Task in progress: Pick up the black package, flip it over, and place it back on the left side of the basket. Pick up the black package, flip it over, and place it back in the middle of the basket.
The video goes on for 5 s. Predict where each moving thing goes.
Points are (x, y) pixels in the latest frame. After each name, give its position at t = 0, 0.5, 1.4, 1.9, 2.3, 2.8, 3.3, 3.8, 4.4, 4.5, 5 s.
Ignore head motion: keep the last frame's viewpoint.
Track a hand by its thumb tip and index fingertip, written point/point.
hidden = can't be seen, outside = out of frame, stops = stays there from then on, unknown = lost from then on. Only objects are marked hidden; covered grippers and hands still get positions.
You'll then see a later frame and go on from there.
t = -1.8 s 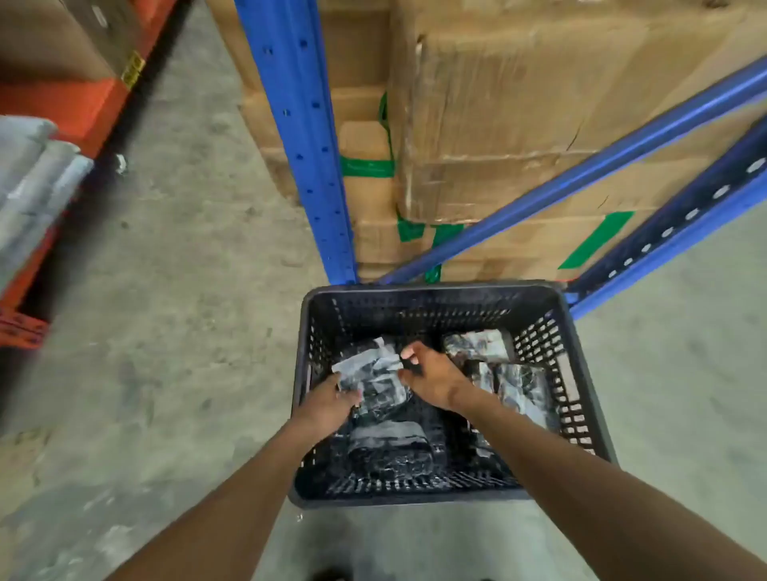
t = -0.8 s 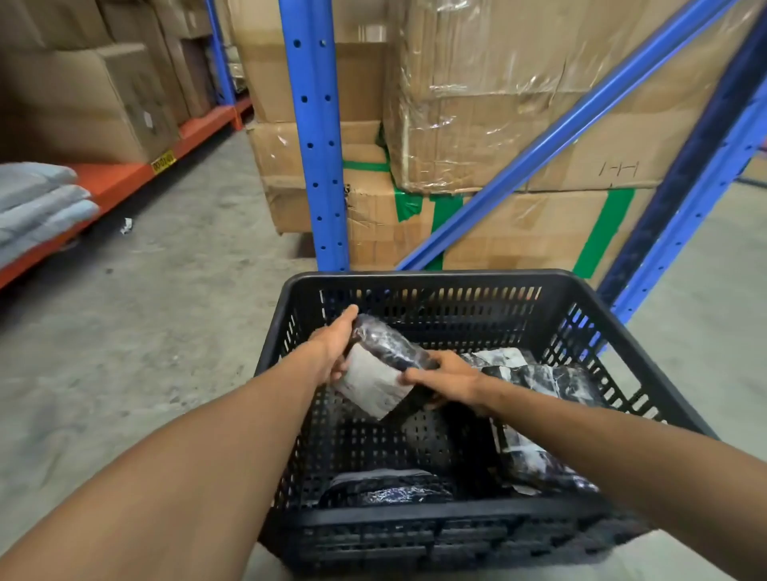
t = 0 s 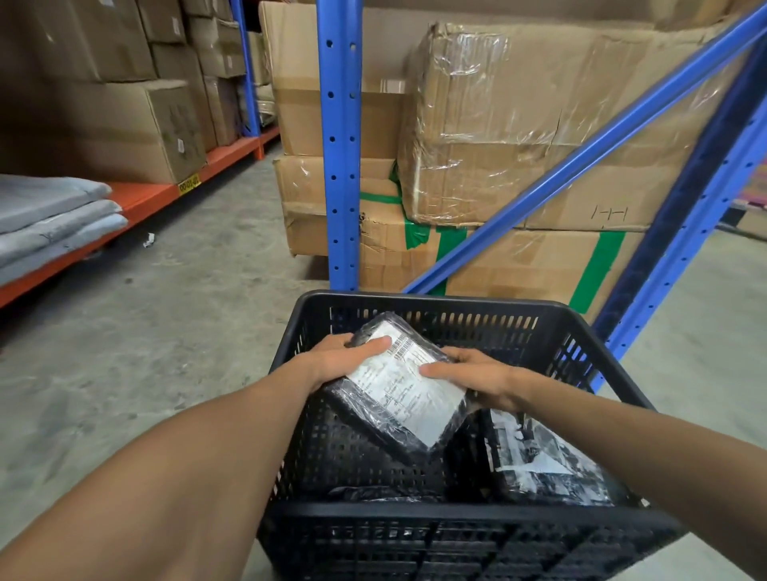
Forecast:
black plastic package with white label: (399, 386) (384, 396) (385, 463) stops
black plastic package with white label: (378, 495) (378, 495) (384, 494) (411, 435) (398, 393) (373, 399) (385, 415) stops
black plastic package with white label: (545, 453) (545, 453) (545, 453) (545, 453) (545, 453) (545, 453) (545, 453) (541, 448) (459, 343) (445, 350) (400, 340)
left hand: (395, 340)/(372, 350) (362, 396)/(355, 409) unknown
right hand: (420, 370)/(427, 362) (398, 393)/(407, 407) (393, 480)/(404, 503) (426, 403)/(440, 380) (430, 374)/(422, 407) (392, 407)/(409, 427) (462, 379)/(460, 394) (535, 419)/(532, 386) (475, 368)/(487, 324) (459, 373)/(457, 329) (436, 329)/(455, 302)

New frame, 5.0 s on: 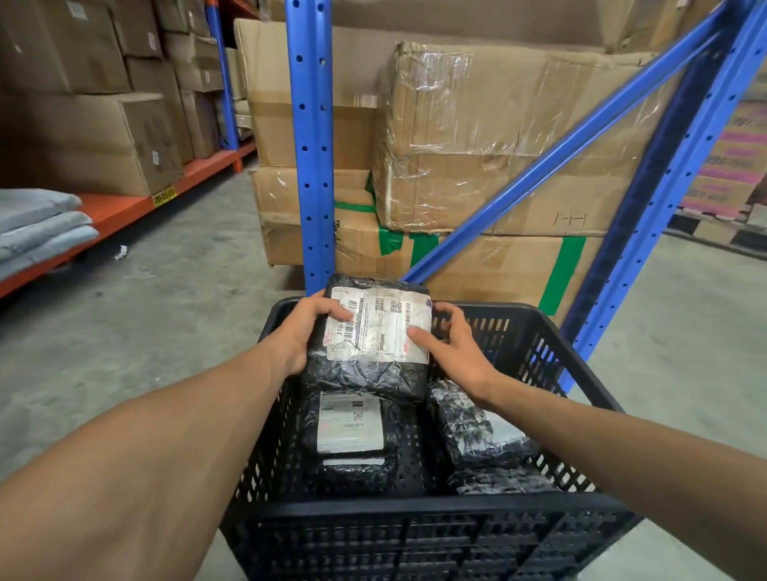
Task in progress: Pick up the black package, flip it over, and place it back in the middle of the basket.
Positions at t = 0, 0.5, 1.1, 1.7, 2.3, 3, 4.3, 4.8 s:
black plastic package with white label: (372, 339) (377, 380) (357, 377) (368, 392) (370, 407) stops
black plastic package with white label: (479, 425) (479, 425) (479, 425) (479, 425) (490, 405) (473, 339) (353, 366) (360, 365)
left hand: (351, 321)/(353, 300) (369, 335)/(371, 318) (334, 371)/(327, 374) (380, 354)/(378, 337) (461, 420)/(439, 416) (424, 289)/(470, 354) (345, 340)/(329, 337) (380, 329)/(377, 311)
right hand: (409, 330)/(428, 305) (400, 351)/(404, 365) (372, 390)/(389, 390) (452, 394)/(472, 368) (483, 429)/(500, 395) (467, 319)/(451, 313) (377, 363)/(394, 369) (430, 370)/(437, 369)

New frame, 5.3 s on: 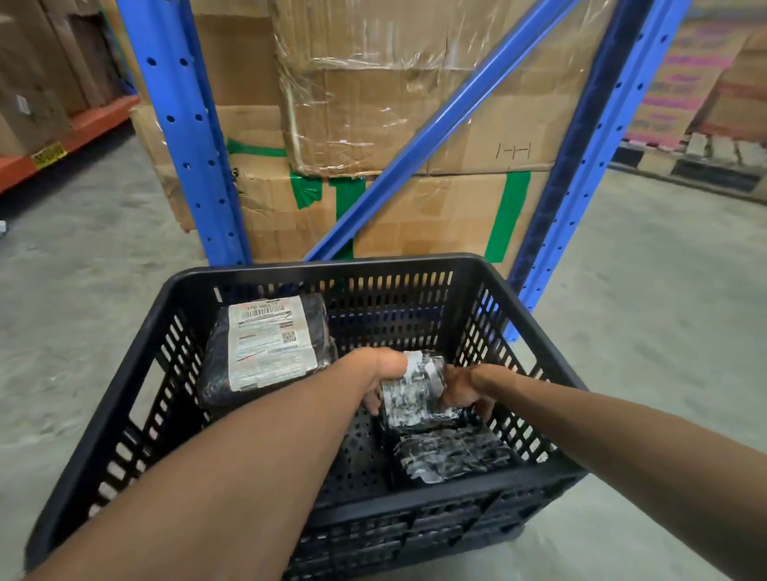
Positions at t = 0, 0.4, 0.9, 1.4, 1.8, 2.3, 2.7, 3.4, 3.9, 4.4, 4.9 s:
black plastic package with white label: (416, 391) (416, 387) (406, 372) (405, 338) (433, 348) (424, 362) (408, 365) (410, 410) stops
black plastic package with white label: (453, 454) (453, 454) (453, 454) (453, 454) (453, 454) (453, 454) (453, 454) (453, 454) (446, 456) (432, 360) (422, 324)
left hand: (402, 363)/(384, 362) (400, 374)/(384, 376) (395, 323)/(386, 369) (383, 299)/(418, 326) (383, 310)/(404, 334) (374, 354)/(373, 354) (376, 377)/(351, 366) (412, 413)/(394, 395) (439, 455)/(438, 477) (385, 306)/(389, 330) (370, 292)/(360, 296)
right hand: (427, 408)/(439, 378) (431, 400)/(438, 394) (429, 375)/(439, 350) (413, 367)/(422, 311) (432, 322)/(420, 359) (439, 364)/(435, 374) (421, 402)/(421, 395) (455, 440)/(460, 420) (485, 467)/(446, 437) (437, 355)/(437, 339) (444, 301)/(456, 299)

